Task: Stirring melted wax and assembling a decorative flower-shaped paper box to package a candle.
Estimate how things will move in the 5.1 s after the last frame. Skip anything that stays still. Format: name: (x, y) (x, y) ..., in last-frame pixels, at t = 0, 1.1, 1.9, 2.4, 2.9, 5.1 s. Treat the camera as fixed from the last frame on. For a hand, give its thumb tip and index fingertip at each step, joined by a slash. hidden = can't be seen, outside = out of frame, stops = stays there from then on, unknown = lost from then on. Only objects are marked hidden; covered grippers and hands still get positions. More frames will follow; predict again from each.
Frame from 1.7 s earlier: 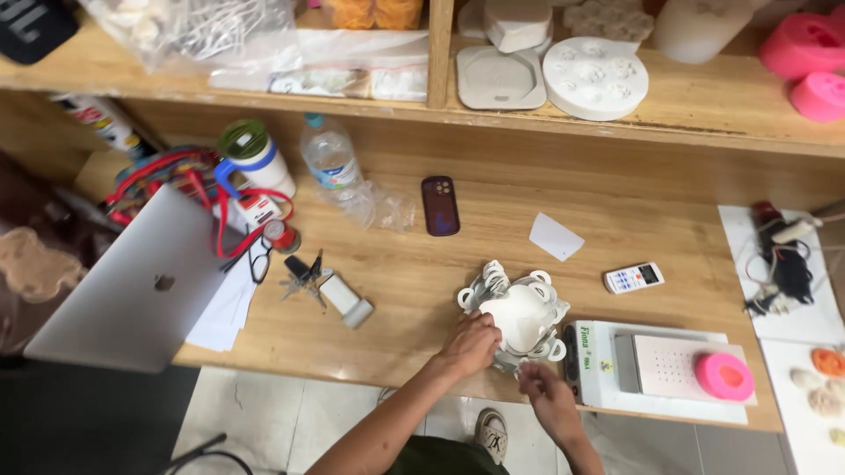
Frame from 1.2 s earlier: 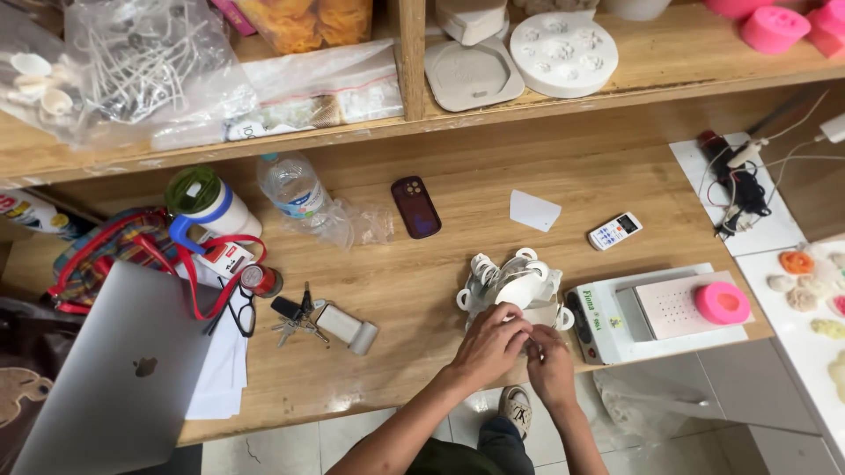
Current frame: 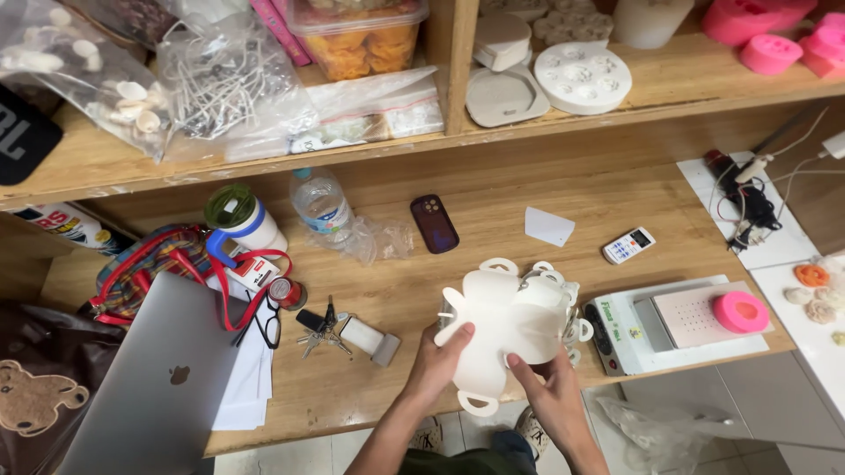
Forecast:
flower-shaped paper box: (494, 330) (527, 335) (453, 343) (644, 351) (519, 295) (540, 318)
left hand: (469, 327)/(473, 329) (480, 352)/(481, 351) (435, 354)/(440, 353) (565, 341)/(565, 324) (512, 337)/(507, 313) (503, 311)/(501, 292)
right hand: (513, 356)/(527, 332) (554, 360)/(543, 358) (503, 402)/(504, 382) (631, 378)/(626, 373) (529, 314)/(523, 315) unknown

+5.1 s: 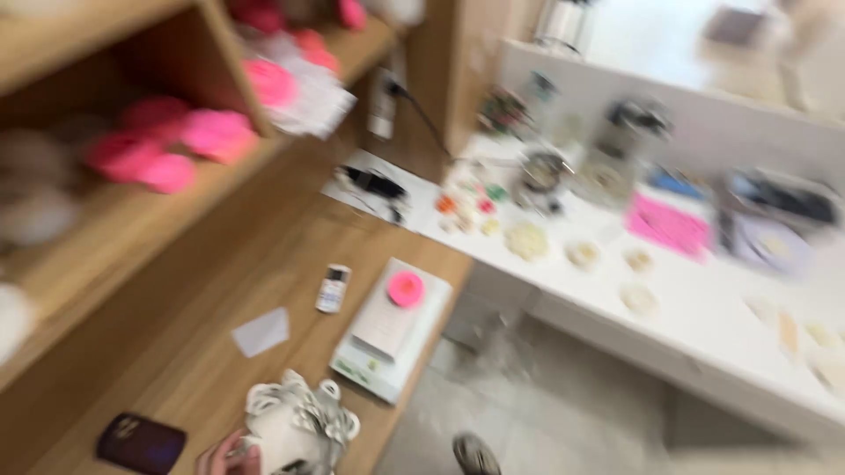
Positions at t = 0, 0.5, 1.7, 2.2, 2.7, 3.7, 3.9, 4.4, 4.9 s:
small clear printed plastic bag: hidden hidden (235, 16) (338, 339) outside outside outside outside outside
left hand: (258, 442)/(240, 430) (303, 380)/(288, 367) unknown

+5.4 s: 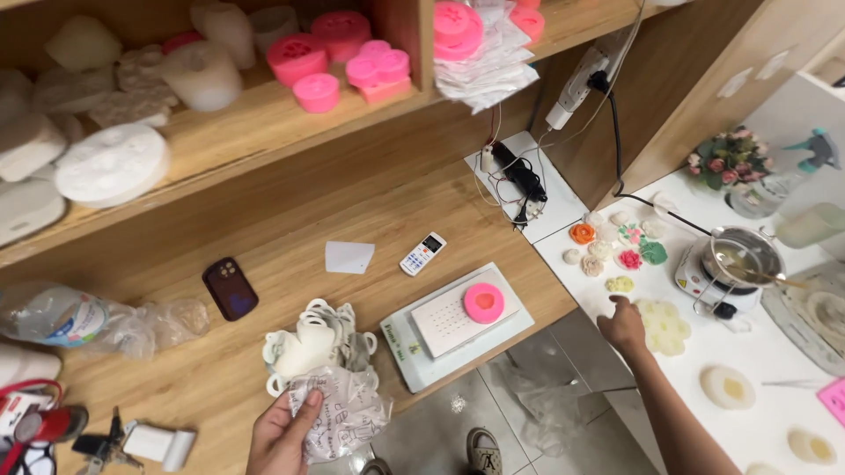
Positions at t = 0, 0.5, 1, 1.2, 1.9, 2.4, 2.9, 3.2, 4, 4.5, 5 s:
small clear printed plastic bag: (339, 412) (387, 431) (411, 396) (407, 401) (226, 462) outside outside outside (190, 460) outside (229, 455)
beige flower candle: (591, 265) (582, 283) (568, 307) (457, 380) (247, 447) outside outside outside outside outside outside
left hand: (317, 398)/(329, 380) (356, 422)/(361, 404) (382, 381)/(391, 367) (374, 384)/(384, 371) (195, 444)/(208, 423) (180, 458)/(231, 432) (148, 472)/(198, 435) outside/(184, 429) (129, 465)/(125, 429) outside/(157, 472) (170, 462)/(209, 430)
right hand: (600, 316)/(614, 295) (578, 275)/(603, 272) (558, 317)/(570, 301) (447, 400)/(442, 363) (280, 469)/(278, 408) outside/(213, 460) outside (214, 450)/(212, 448) (247, 425)/(259, 378) outside/(211, 454) (262, 435)/(261, 431)

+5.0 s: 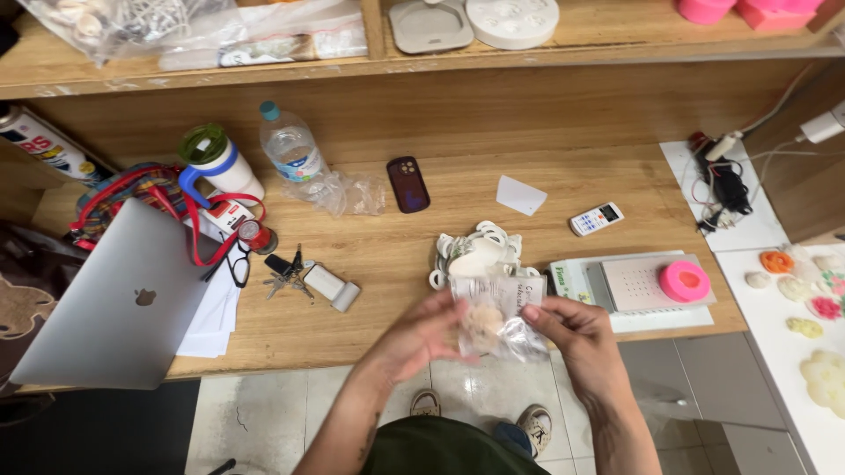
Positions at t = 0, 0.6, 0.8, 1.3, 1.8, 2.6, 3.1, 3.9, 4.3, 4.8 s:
flower-shaped paper box: (478, 257) (478, 257) (478, 257) (478, 257) (478, 257) (478, 257) (478, 257) (486, 271) (516, 272) (441, 307)
small clear printed plastic bag: (498, 318) (488, 304) (483, 309) (479, 325) (487, 346) (492, 336) (491, 315) (596, 374) (626, 300) (495, 326)
beige flower candle: (483, 322) (479, 314) (474, 317) (464, 323) (493, 352) (494, 342) (496, 320) (599, 374) (629, 301) (499, 322)
left hand: (466, 301)/(479, 292) (461, 300)/(477, 301) (461, 303)/(471, 284) (471, 334)/(469, 311) (483, 345)/(487, 328) (484, 342)/(478, 309) (483, 311)/(464, 296) (478, 267)/(484, 267) (467, 278)/(480, 280) (396, 302)/(389, 305)
right hand: (529, 313)/(519, 311) (525, 299)/(527, 320) (525, 306)/(525, 324) (522, 306)/(516, 289) (511, 313)/(507, 323) (501, 297)/(489, 297) (487, 335)/(497, 296) (595, 383)/(607, 365) (630, 318)/(629, 292) (505, 336)/(496, 303)

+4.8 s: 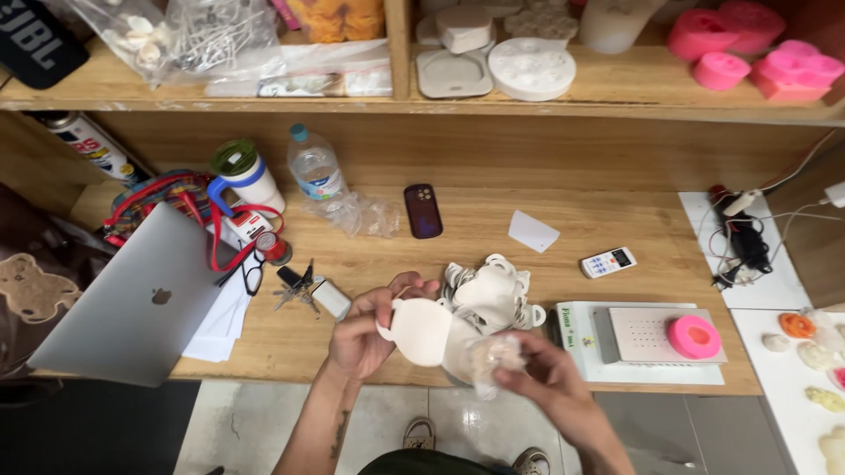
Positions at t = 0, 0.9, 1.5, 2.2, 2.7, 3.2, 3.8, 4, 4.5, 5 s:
flower-shaped paper box: (442, 336) (383, 336) (394, 346) (388, 335) (393, 341) (402, 348) (396, 342) stops
small clear printed plastic bag: (494, 362) (406, 356) (404, 364) (398, 345) hidden hidden hidden hidden hidden hidden
beige flower candle: (498, 358) (407, 354) (407, 359) (398, 345) hidden hidden hidden hidden hidden hidden
left hand: (399, 327)/(391, 329) (363, 336)/(350, 304) (368, 334)/(365, 327) (368, 348)/(366, 318) (397, 342)/(409, 326) (412, 343)/(405, 339) (377, 332)/(387, 322) (392, 336)/(399, 327) (394, 339)/(400, 331) (396, 344)/(403, 333)
right hand: (503, 373)/(498, 338) (412, 361)/(414, 345) (406, 358)/(415, 344) (431, 362)/(451, 356) (416, 357)/(423, 337) (413, 355)/(419, 338) (417, 349)/(417, 342) stops

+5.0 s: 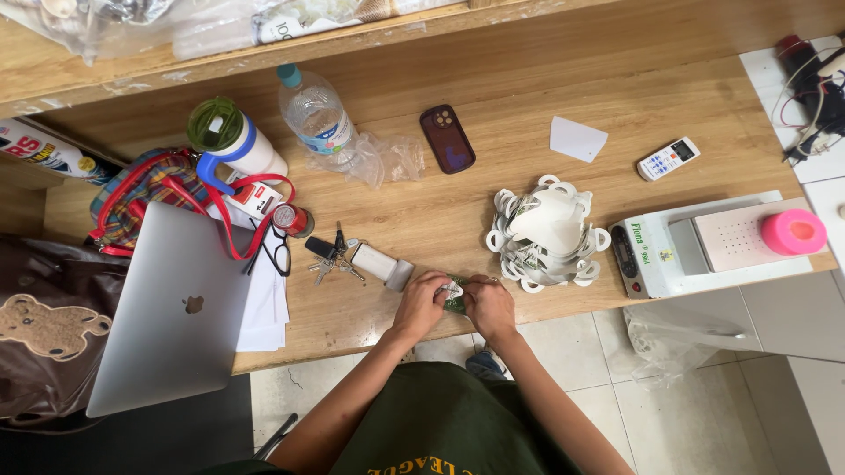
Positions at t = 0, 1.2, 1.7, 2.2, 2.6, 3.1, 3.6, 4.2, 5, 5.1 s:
flower-shaped paper box: (453, 296) (452, 295) (447, 292) (443, 293) (439, 294) (436, 293) (433, 292) (436, 293) (440, 289) (437, 282)
left hand: (445, 294)/(450, 282) (437, 294)/(437, 293) (433, 293)/(433, 290) (431, 293)/(434, 291) (426, 297)/(428, 288) (427, 294)/(427, 296) (428, 290)/(424, 290) (423, 292)/(419, 297) (413, 309)/(408, 309) (411, 293)/(406, 290)
right hand: (467, 297)/(462, 291) (470, 295)/(482, 279) (486, 299)/(480, 283) (463, 298)/(453, 282) (447, 297)/(443, 287) (444, 295)/(443, 291) (449, 298)/(443, 287) (454, 296)/(455, 281) (451, 308)/(456, 271) (450, 304)/(457, 265)

